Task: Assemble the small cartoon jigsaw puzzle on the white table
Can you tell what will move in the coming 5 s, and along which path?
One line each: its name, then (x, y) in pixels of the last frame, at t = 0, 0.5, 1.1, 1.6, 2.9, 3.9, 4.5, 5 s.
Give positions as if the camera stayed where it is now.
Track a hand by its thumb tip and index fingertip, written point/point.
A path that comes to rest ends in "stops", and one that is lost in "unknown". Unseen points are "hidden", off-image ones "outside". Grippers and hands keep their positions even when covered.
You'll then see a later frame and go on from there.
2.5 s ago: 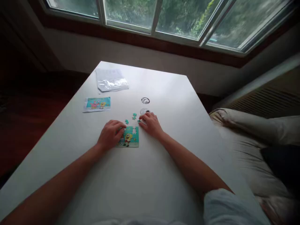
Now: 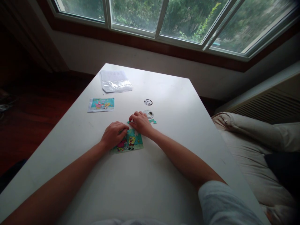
left hand: (127, 130)/(128, 131) (128, 131)/(130, 131) (132, 138)/(135, 132) (134, 141)/(138, 134) (133, 139)/(137, 136) stops
right hand: (130, 124)/(130, 122) (135, 122)/(134, 123) (151, 125)/(147, 124) (155, 121)/(154, 121) (155, 123)/(154, 121) (153, 124)/(154, 125) (154, 123)/(153, 122) (154, 123)/(154, 122)

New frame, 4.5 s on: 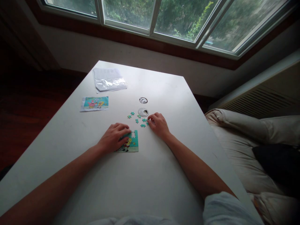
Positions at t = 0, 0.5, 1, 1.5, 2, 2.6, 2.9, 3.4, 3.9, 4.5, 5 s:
right hand: (149, 121)/(148, 120) (149, 121)/(149, 120) (149, 121)/(149, 121) (145, 118)/(143, 117) (142, 114)/(139, 115) (140, 117)/(138, 116) (140, 119)/(139, 118) (140, 119)/(139, 118) (140, 119)/(139, 118) (140, 118)/(139, 117) (142, 117)/(140, 117)

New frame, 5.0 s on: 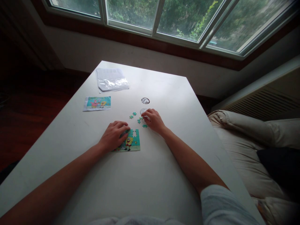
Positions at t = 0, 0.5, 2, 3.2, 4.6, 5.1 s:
right hand: (144, 117)/(142, 117) (149, 114)/(147, 114) (155, 123)/(153, 123) (150, 125)/(149, 124) (146, 126)/(144, 126) (144, 127)/(142, 127)

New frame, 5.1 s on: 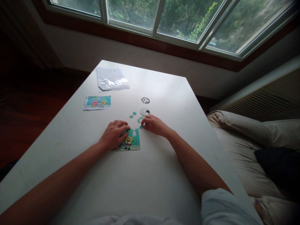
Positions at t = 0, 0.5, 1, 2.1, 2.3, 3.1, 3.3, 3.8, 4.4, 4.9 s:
right hand: (144, 127)/(142, 126) (142, 129)/(142, 129) (138, 125)/(137, 126) (146, 119)/(141, 118) (149, 116)/(146, 113) (149, 114)/(148, 112) (149, 115)/(147, 113) (146, 120)/(143, 120) (141, 122)/(139, 118) (141, 124)/(140, 123)

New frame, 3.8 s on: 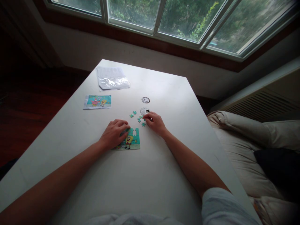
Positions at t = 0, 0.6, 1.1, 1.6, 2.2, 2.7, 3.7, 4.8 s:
partly assembled cartoon jigsaw puzzle: (128, 139) (128, 139) (128, 139) (128, 139) (128, 139) (128, 138) (130, 133) (130, 133)
teal puzzle piece: (139, 120) (139, 120) (140, 122) (134, 128) (134, 129) (135, 129) hidden hidden
right hand: (146, 119)/(143, 119) (141, 121)/(139, 117) (141, 123)/(141, 122) (136, 128)/(135, 129) (134, 129)/(135, 128) (138, 127)/(137, 128) (139, 123)/(139, 122) (147, 118)/(146, 119)

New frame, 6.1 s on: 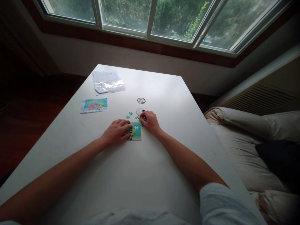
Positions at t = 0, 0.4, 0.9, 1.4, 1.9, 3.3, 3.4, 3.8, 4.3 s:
teal puzzle piece: (140, 117) (141, 117) (142, 117) (142, 119) (142, 120) (149, 115) (150, 115) (149, 115) (148, 117)
left hand: (130, 134)/(133, 128) (133, 132)/(136, 126) (134, 134)/(137, 126) (133, 136)/(137, 125) (133, 133)/(136, 126) (134, 130)/(137, 126) (135, 129)/(138, 126) (135, 123)/(136, 123) (124, 113)/(125, 113)
right hand: (141, 119)/(141, 118) (143, 117)/(141, 115) (144, 118)/(142, 116) (144, 120)/(143, 119) (145, 120)/(143, 119) (153, 115)/(151, 115) (153, 115)/(151, 115) (152, 115)/(150, 115) (151, 116)/(149, 116)

